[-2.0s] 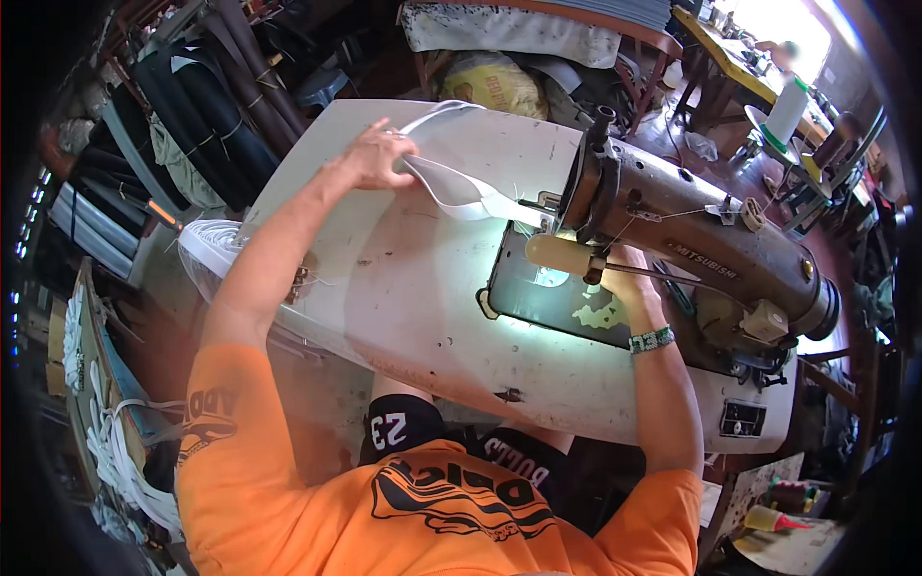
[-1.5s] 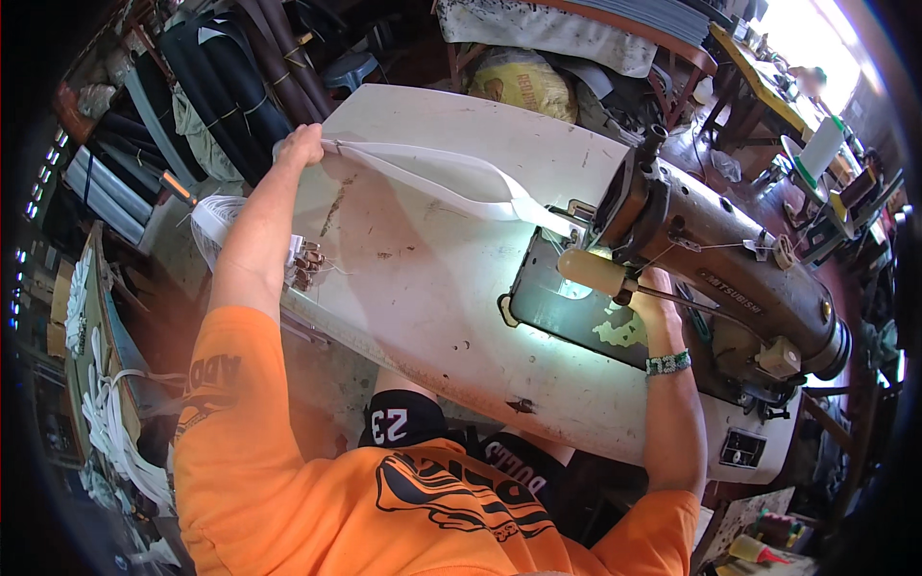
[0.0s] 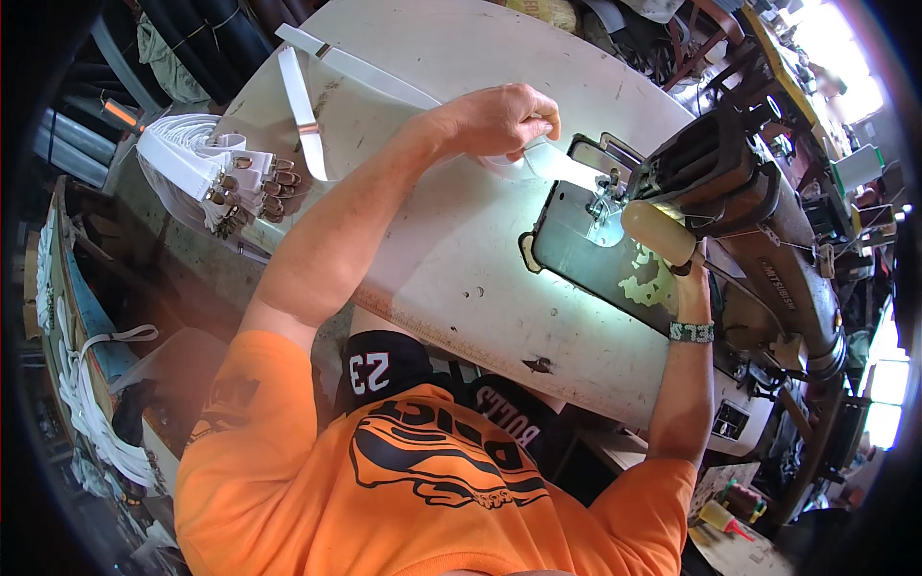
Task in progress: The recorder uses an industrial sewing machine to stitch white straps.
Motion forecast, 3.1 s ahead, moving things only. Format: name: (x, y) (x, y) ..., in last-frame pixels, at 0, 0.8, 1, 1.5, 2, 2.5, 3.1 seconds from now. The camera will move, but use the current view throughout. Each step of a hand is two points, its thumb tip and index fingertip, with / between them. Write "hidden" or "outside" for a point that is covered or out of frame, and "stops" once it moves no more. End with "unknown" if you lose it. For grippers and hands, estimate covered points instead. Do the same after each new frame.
white suspender strap with metal adjusters: (425, 101) (425, 105) (425, 107) (471, 75) (446, 55) (433, 56) (322, 98)
left hand: (546, 128)/(547, 139) (551, 154)/(544, 150) (551, 150)/(548, 148) (552, 169)/(563, 144) (457, 154)/(493, 103) (308, 81)/(308, 59) (110, 190)/(115, 150)
right hand: (645, 239)/(652, 236) (662, 238)/(657, 232) (659, 232)/(656, 222) (654, 241)/(653, 234) (649, 225)/(661, 229) (678, 208)/(686, 201) (682, 307)/(698, 286)

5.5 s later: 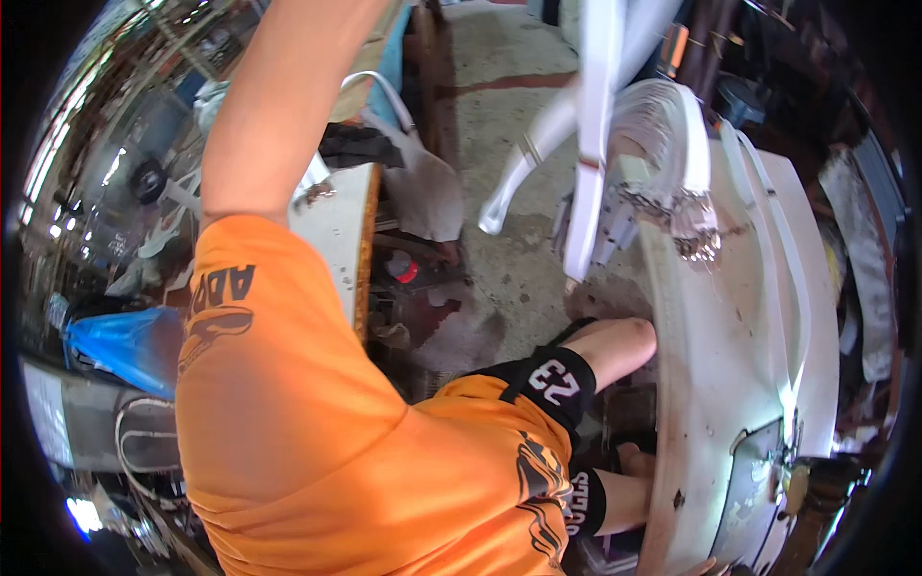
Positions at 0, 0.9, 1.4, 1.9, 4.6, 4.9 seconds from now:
white suspender strap with metal adjusters: (591, 115) (618, 440) (677, 515) (740, 354) (784, 305) (769, 293)
left hand: outside (583, 556)/(625, 555) (678, 419)/(716, 390) (690, 176)/(697, 183) (756, 466)/(765, 441) (753, 462)/(765, 438)
right hand: (721, 559)/(731, 560) (700, 566)/(717, 548) outside (717, 511)/(738, 496) unknown

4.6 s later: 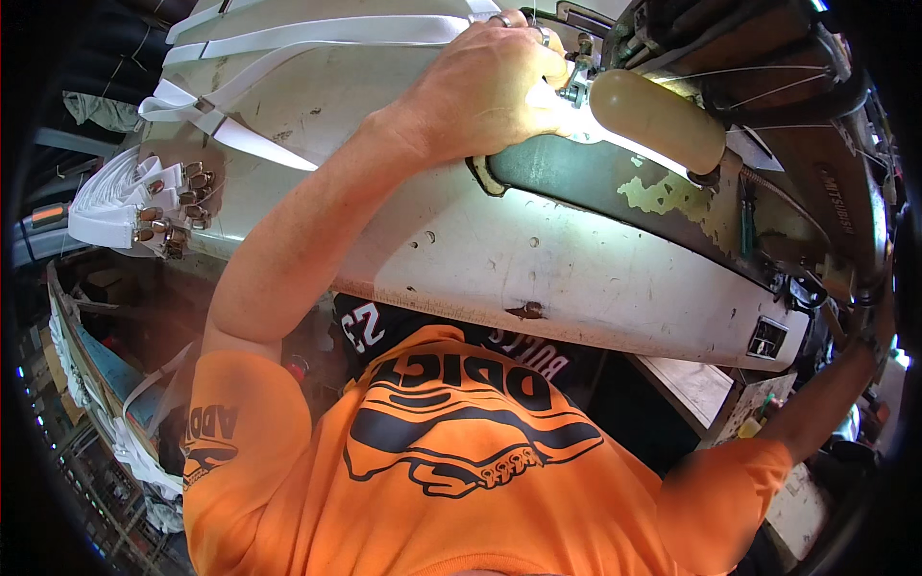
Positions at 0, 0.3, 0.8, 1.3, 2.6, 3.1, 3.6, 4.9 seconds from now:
white suspender strap with metal adjusters: (274, 69) (285, 74) (292, 66) (291, 76) (287, 69) (291, 69) (297, 68) (309, 70)
left hand: (575, 125)/(544, 92) (559, 133)/(535, 92) (566, 130)/(540, 93) (552, 130)/(532, 96) (552, 120)/(539, 82) (538, 121)/(529, 91) (532, 111)/(527, 89) (538, 93)/(537, 76)

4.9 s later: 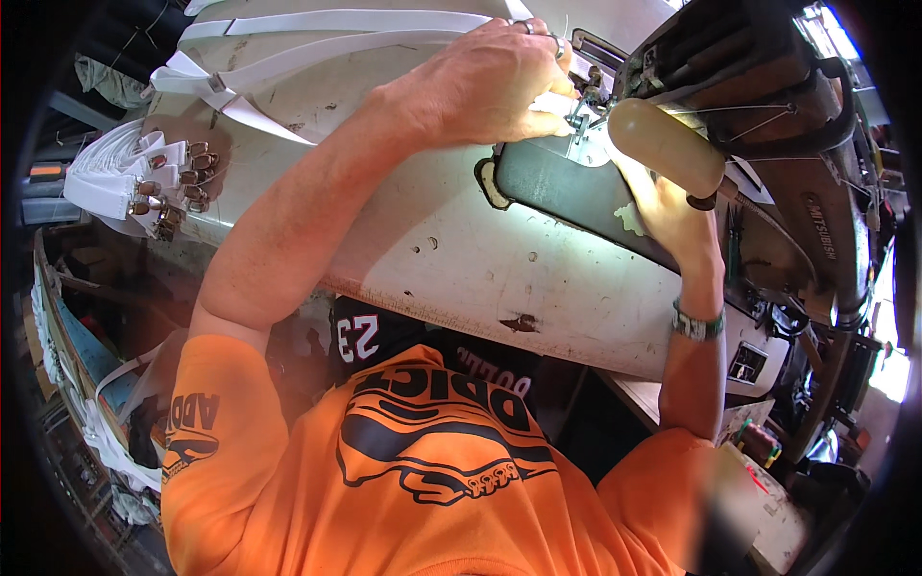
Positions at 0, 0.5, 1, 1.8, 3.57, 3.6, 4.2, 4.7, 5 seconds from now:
white suspender strap with metal adjusters: (310, 22) (310, 22) (310, 22) (310, 22) outside outside outside outside outside
white suspender strap with metal adjusters: (310, 58) (369, 49) (320, 72) (331, 74) (269, 52) stops
green-handled thread snips: (733, 246) (733, 246) (733, 246) (733, 246) (732, 257) (732, 254) (730, 243) (727, 234) (726, 228)
left hand: (557, 111)/(554, 95) (593, 120)/(587, 100) (552, 129)/(545, 92) (560, 123)/(555, 98) (550, 61)/(555, 40) (549, 58)/(550, 38) (572, 49)/(565, 27) (562, 7)/outside outside
right hand: (623, 166)/(636, 153) (877, 324)/(885, 306) (849, 273)/(849, 261) (838, 303)/(864, 292) (717, 247)/(737, 234) (719, 249)/(738, 238) (693, 180)/(692, 165) (703, 182)/(708, 167) (730, 235)/(746, 209)

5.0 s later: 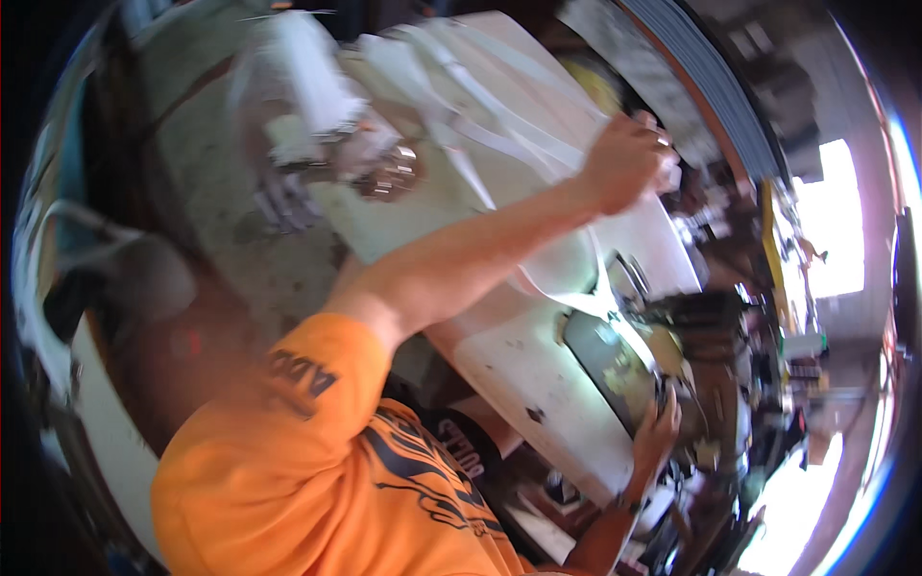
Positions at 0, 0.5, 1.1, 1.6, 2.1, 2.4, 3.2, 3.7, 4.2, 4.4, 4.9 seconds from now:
white suspender strap with metal adjusters: (533, 122) (473, 135) outside (299, 27) (283, 34) hidden hidden hidden hidden hidden hidden
white suspender strap with metal adjusters: (504, 180) (504, 180) (504, 180) (504, 180) (504, 180) (504, 180) (528, 297) (458, 389) (478, 407) (481, 410) (486, 423)
left hand: (662, 187)/(665, 163) (637, 284)/(666, 235) unknown
right hand: (654, 403)/(670, 390) (666, 246)/(646, 250) unknown

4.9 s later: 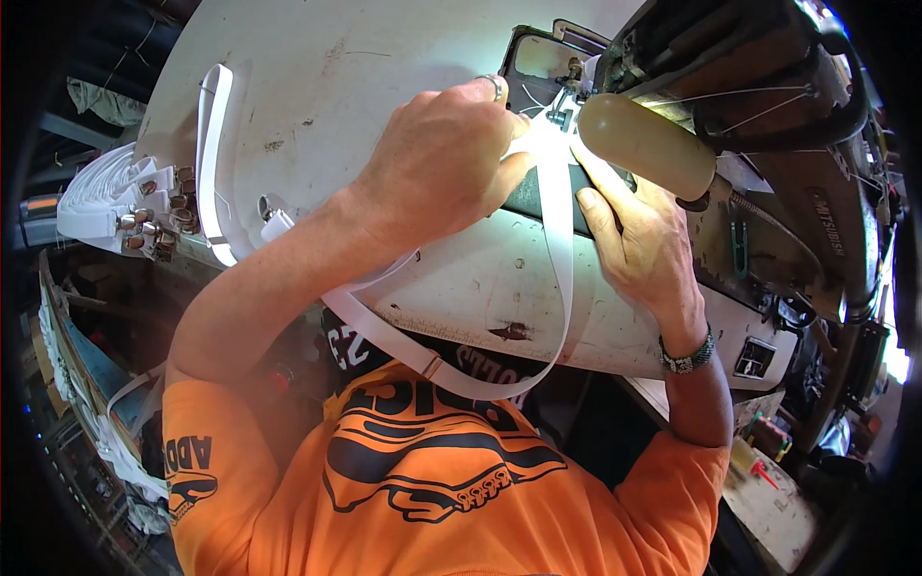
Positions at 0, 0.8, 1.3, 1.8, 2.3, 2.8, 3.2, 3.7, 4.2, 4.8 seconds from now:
white suspender strap with metal adjusters: (447, 374) (446, 379) (448, 375) (464, 372) (471, 374) (473, 371) (487, 344) (457, 312) (456, 306) (462, 294)
left hand: (519, 157)/(504, 145) (521, 136)/(518, 124) (530, 135)/(515, 131) (529, 144)/(517, 135) (527, 136)/(508, 123) (532, 146)/(511, 137) (530, 181)/(507, 162) (524, 131)/(550, 90) (524, 124)/(549, 90) (538, 131)/(553, 90)
right hand: (588, 197)/(587, 171) (593, 193)/(594, 161) (597, 205)/(588, 157) (601, 206)/(597, 176) (604, 206)/(596, 160) (611, 210)/(605, 169) (640, 206)/(636, 177) (597, 192)/(594, 168) (602, 193)/(599, 165) (612, 187)/(621, 162)

